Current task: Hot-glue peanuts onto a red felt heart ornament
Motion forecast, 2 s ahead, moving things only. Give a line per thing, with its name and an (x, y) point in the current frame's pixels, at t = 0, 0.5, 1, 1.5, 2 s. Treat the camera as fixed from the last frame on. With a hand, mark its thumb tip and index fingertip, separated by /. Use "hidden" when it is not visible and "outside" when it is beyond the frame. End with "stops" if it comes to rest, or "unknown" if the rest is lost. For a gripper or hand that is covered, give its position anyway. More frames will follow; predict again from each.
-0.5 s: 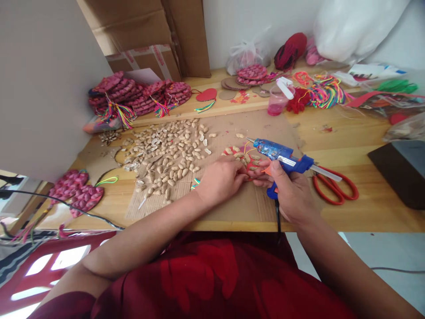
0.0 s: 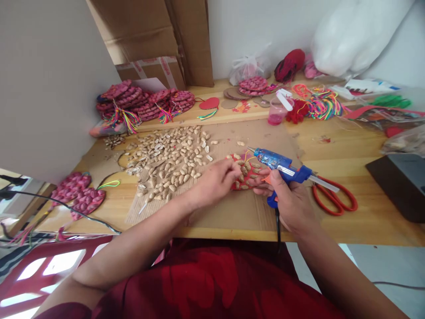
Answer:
left hand: (238, 172)/(237, 179) (193, 160)/(201, 156) (231, 173)/(236, 172) (234, 172)/(235, 176) (236, 173)/(237, 175)

